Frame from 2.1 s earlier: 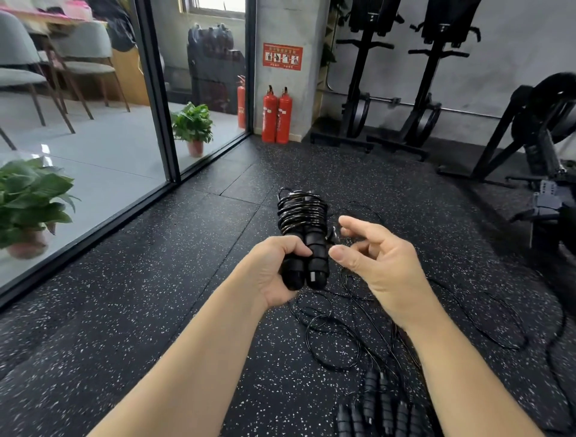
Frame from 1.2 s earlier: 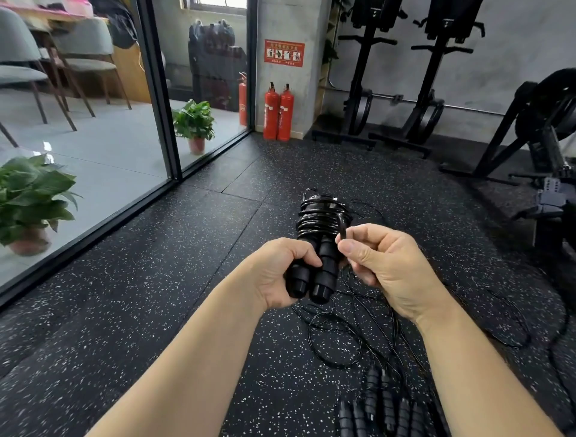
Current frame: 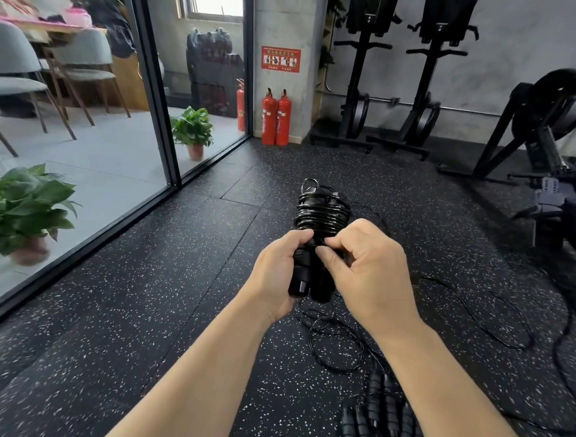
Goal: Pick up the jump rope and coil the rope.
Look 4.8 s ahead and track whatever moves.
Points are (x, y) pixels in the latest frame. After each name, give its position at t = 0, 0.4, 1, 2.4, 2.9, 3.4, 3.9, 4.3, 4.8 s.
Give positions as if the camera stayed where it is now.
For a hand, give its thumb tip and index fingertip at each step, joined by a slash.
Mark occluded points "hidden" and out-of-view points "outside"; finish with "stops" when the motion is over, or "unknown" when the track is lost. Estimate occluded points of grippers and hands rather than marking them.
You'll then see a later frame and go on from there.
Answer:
black jump rope with foam handles: (318, 239) (313, 237) (316, 236) (335, 250) (332, 251) (326, 249) stops
left hand: (312, 230)/(327, 241) (300, 228)/(317, 239) (304, 229)/(312, 241) (334, 257)/(338, 250) (330, 256)/(330, 253) (323, 240)/(332, 250) (326, 254)/(327, 253) (330, 263)/(332, 261) (323, 254)/(327, 253)
right hand: (320, 248)/(325, 248) (306, 247)/(322, 254) (312, 244)/(329, 255) (340, 252)/(360, 263) (339, 251)/(356, 262) (327, 262)/(349, 262) (332, 254)/(345, 265) (334, 251)/(352, 262) (331, 264)/(352, 267)

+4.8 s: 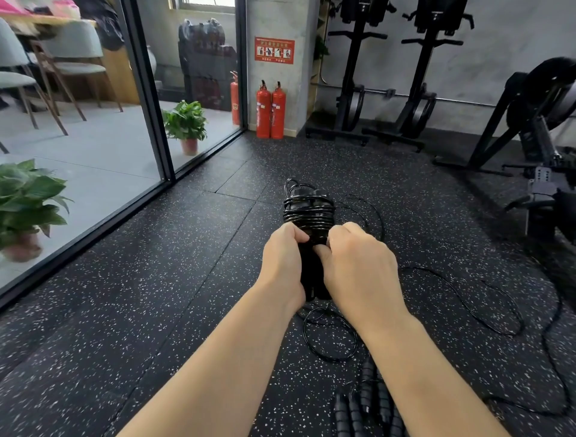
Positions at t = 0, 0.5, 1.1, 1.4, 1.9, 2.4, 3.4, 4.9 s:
black jump rope with foam handles: (311, 238) (304, 245) (317, 252) (319, 257) (312, 258) (309, 260) (331, 254) (334, 270)
left hand: (309, 242)/(312, 241) (297, 248)/(301, 245) (312, 250)/(310, 255) (310, 246)/(315, 257) (311, 279)/(318, 270) (311, 278)/(309, 274) (339, 261)/(331, 258) (347, 292)/(337, 283)
right hand: (317, 252)/(336, 253) (319, 247)/(326, 246) (322, 248)/(342, 271) (318, 258)/(338, 278) (320, 250)/(322, 258) (313, 252)/(321, 265) (344, 234)/(347, 251) (348, 252)/(355, 254)

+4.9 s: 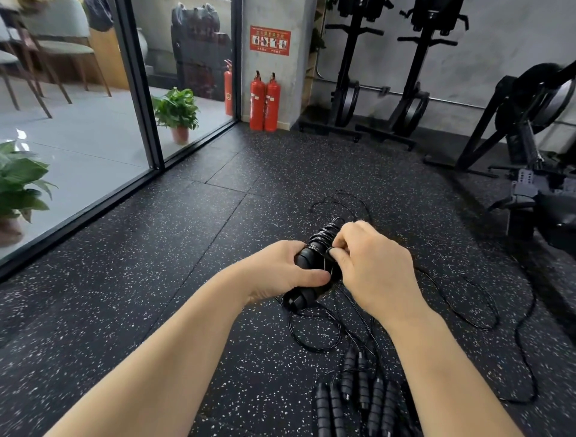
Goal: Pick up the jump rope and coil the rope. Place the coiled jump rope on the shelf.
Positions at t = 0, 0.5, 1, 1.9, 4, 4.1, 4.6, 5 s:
black jump rope with foam handles: (317, 259) (312, 252) (325, 234) (428, 310) hidden outside outside outside
left hand: (328, 281)/(319, 272) (330, 271)/(318, 257) (337, 250)/(322, 228) (388, 312)/(407, 286) outside outside outside outside
right hand: (330, 242)/(337, 244) (324, 232)/(335, 238) (331, 219)/(323, 231) (413, 283)/(410, 294) unknown

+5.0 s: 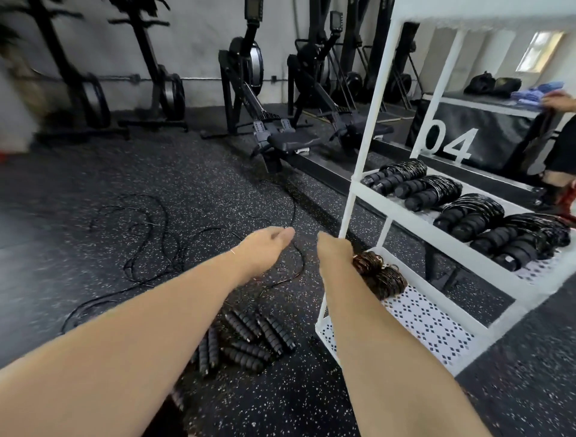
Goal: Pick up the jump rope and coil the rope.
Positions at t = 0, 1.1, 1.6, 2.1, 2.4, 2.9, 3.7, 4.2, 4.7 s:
black jump rope with foam handles: (160, 392) (160, 392) (160, 392) (166, 394) (153, 390) (5, 346) outside outside outside
left hand: (293, 225)/(287, 226) (107, 292)/(113, 298) (151, 356)/(144, 353) (177, 373)/(137, 385) (163, 376)/(133, 384) (47, 340)/(34, 304) outside outside outside
right hand: (317, 233)/(328, 245) (166, 281)/(159, 288) (179, 303)/(172, 308) (178, 313)/(170, 319) (182, 315)/(176, 321) (128, 273)/(122, 281) outside (26, 266)/(3, 273) outside

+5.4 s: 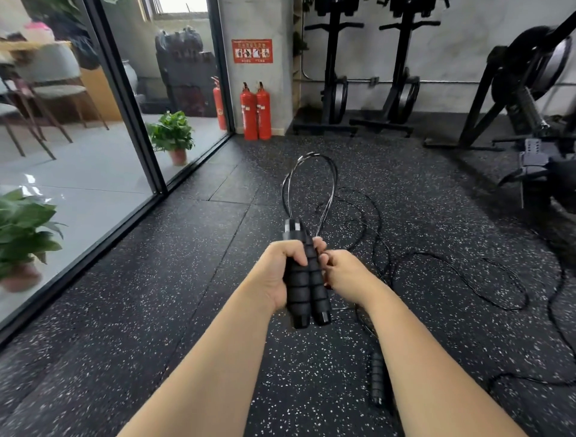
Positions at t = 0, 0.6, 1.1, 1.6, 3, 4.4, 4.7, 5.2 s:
black jump rope with foam handles: (304, 273) (234, 249) (304, 271) (245, 253) (276, 274) (271, 263) (258, 273) (245, 252)
left hand: (310, 264)/(325, 243) (233, 237)/(224, 231) (307, 257)/(314, 239) (244, 240)/(236, 232) (277, 259)/(276, 245) (273, 249)/(280, 230) (272, 260)/(275, 247) (251, 276)/(248, 262)
right hand: (318, 263)/(317, 274) (345, 281)/(340, 293) (318, 261)/(316, 270) (343, 262)/(342, 278) (320, 263)/(321, 241) (307, 249)/(298, 268) (335, 239)/(323, 253) (405, 233)/(388, 239)

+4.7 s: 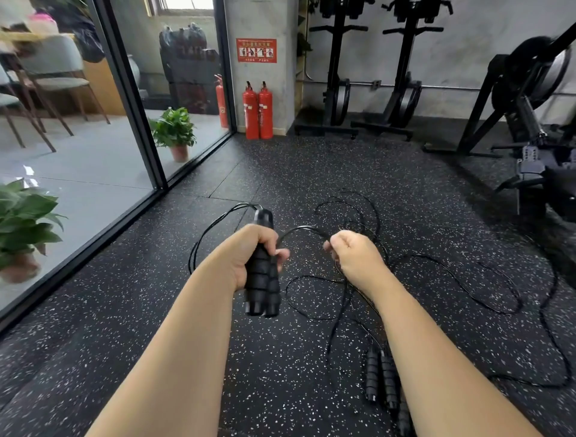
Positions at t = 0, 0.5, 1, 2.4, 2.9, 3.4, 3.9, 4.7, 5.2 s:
black jump rope with foam handles: (262, 266) (249, 245) (274, 250) (315, 260) (325, 259) (325, 291) (336, 295) (310, 291) (304, 265)
left hand: (275, 254)/(278, 242) (254, 270)/(251, 256) (269, 271)/(263, 253) (307, 273)/(304, 252) (337, 283)/(329, 241) (366, 266)/(347, 249) (360, 286)/(374, 277) (332, 284)/(362, 279) (328, 232)/(345, 244)
right hand: (336, 237)/(324, 250) (404, 233)/(387, 238) (386, 228)/(387, 219) (335, 222)/(331, 243) (356, 203)/(359, 238) (362, 191)/(377, 229) (358, 189)/(382, 227) (374, 194)/(398, 235) (366, 220)/(365, 243)

